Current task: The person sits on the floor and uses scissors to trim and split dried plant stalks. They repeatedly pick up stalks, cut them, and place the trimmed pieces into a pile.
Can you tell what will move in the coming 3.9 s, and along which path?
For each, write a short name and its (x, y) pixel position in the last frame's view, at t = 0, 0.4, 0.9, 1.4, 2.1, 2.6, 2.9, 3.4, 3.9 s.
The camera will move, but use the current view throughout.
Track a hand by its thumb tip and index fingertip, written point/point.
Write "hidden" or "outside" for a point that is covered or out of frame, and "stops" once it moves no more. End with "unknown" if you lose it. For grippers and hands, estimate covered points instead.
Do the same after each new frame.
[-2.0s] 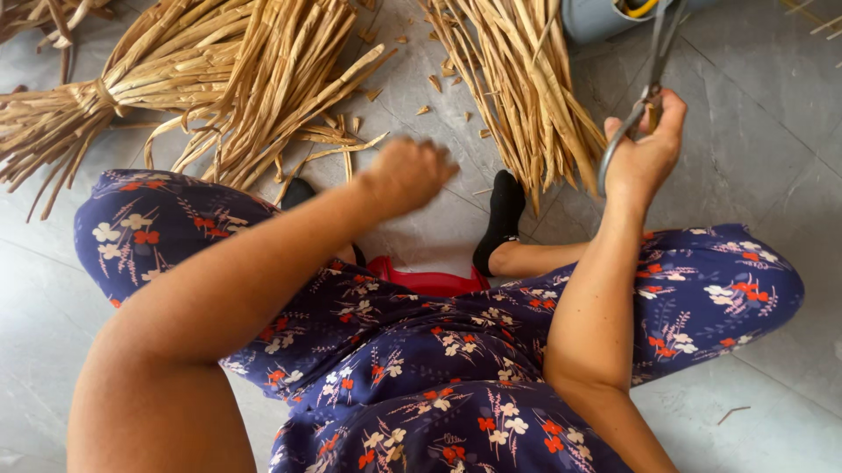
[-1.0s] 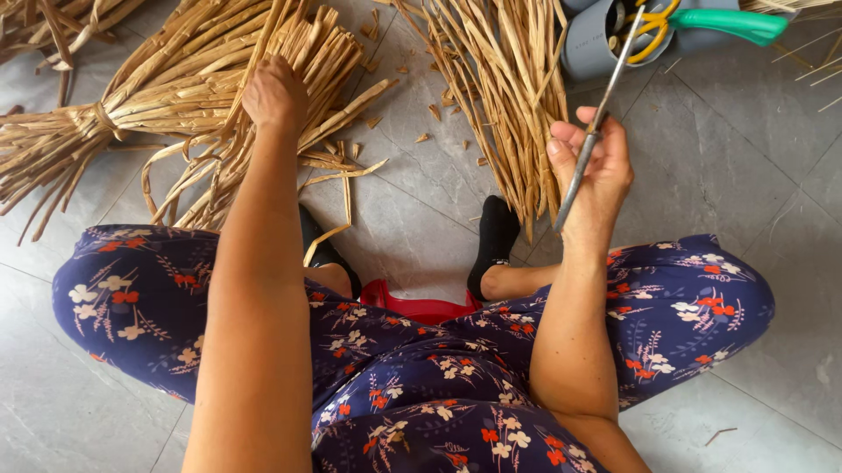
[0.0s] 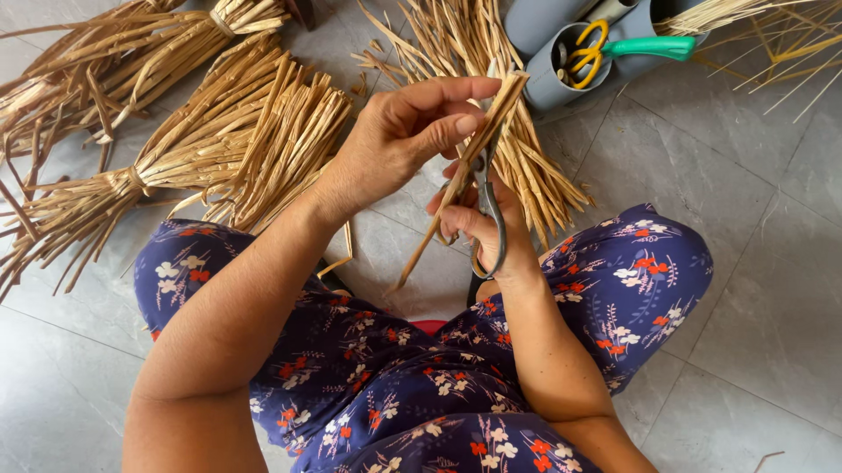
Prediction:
metal scissors: (482, 177) (505, 170) (490, 187) (485, 186) (466, 180) (523, 137) (541, 127) (514, 152) (555, 138)
dried plant stalk: (463, 168) (445, 185) (464, 203) (462, 204) (444, 202) (421, 157) (501, 139) hidden hidden
left hand: (470, 127)/(489, 96) (461, 127)/(460, 124) (473, 151)/(469, 147) (467, 152)/(463, 149) (440, 147)/(437, 146) (515, 199)/(513, 183) (509, 219)/(515, 207) (481, 217)/(483, 213) (415, 188)/(419, 183)
right hand: (447, 211)/(450, 172) (461, 195)/(475, 152) (448, 207)/(480, 157) (449, 219)/(473, 176) (437, 212)/(453, 179) (516, 168)/(496, 177) (511, 154)/(514, 138) (503, 169)/(519, 148) (533, 159)/(562, 140)

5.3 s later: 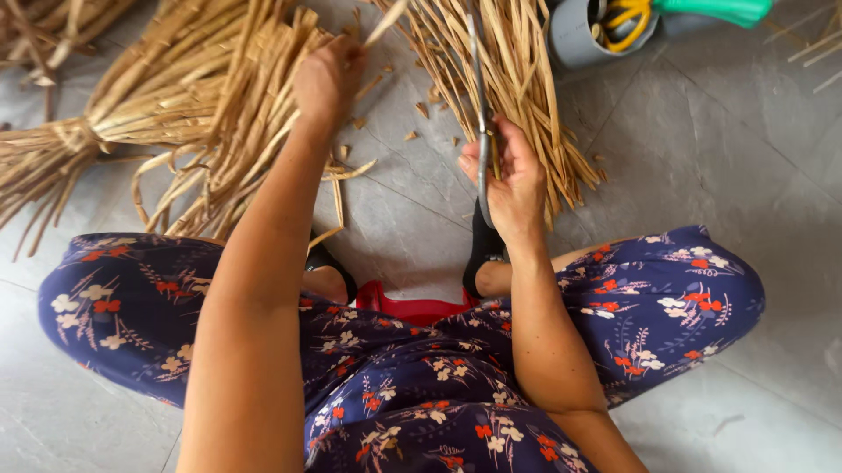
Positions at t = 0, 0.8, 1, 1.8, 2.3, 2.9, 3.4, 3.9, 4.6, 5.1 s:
metal scissors: (483, 125) (524, 160) (512, 160) (481, 136) (607, 114) (598, 99) (540, 113) (514, 108) (502, 105) (476, 121)
pale dried plant stalk: (375, 34) (491, 167) (485, 168) (437, 172) (545, 173) (558, 130) hidden hidden hidden hidden
long bent dried plant stalk: hidden hidden hidden hidden hidden hidden hidden (269, 84) (393, 26) (462, 114)
left hand: (371, 49)/(361, 47) (503, 158)/(498, 162) (493, 165)/(488, 173) (449, 156)/(443, 159) (543, 281)/(569, 268) (422, 186)/(429, 173) (233, 50)/(222, 60) (253, 67)/(248, 81) (393, 40)/(381, 22) (501, 88)/(491, 65)
right hand: (464, 159)/(489, 116) (477, 195)/(535, 127) (469, 196)/(523, 130) (451, 183)/(468, 141) (545, 166)/(563, 127) (572, 134)/(599, 103) (515, 141)/(540, 104) (493, 144)/(514, 106) (459, 149)/(478, 104) (435, 161)/(438, 129)

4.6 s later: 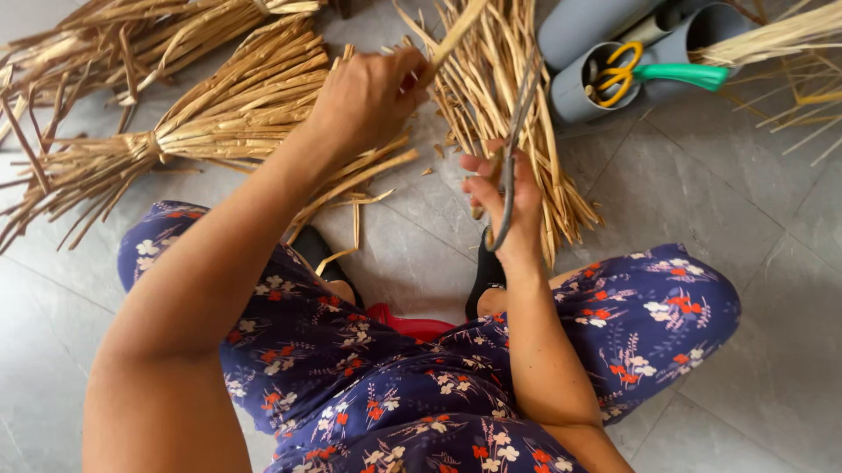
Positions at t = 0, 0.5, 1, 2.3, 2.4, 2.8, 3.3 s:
metal scissors: (510, 147) (488, 156) (520, 162) (509, 196) (507, 192) (499, 190) (695, 232)
long bent dried plant stalk: (424, 79) (478, 140) (476, 152) (477, 213) (473, 212) (462, 213) (589, 210)
left hand: (423, 89)/(414, 76) (511, 119)/(503, 102) (499, 126)/(513, 104) (494, 189)/(486, 181) (489, 188)/(482, 180) (479, 185)/(471, 177) (543, 226)/(553, 176)
right hand: (472, 181)/(490, 146) (451, 186)/(455, 163) (478, 188)/(505, 144) (467, 225)/(510, 176) (464, 223)/(506, 175) (460, 222)/(494, 179) (612, 208)/(662, 184)

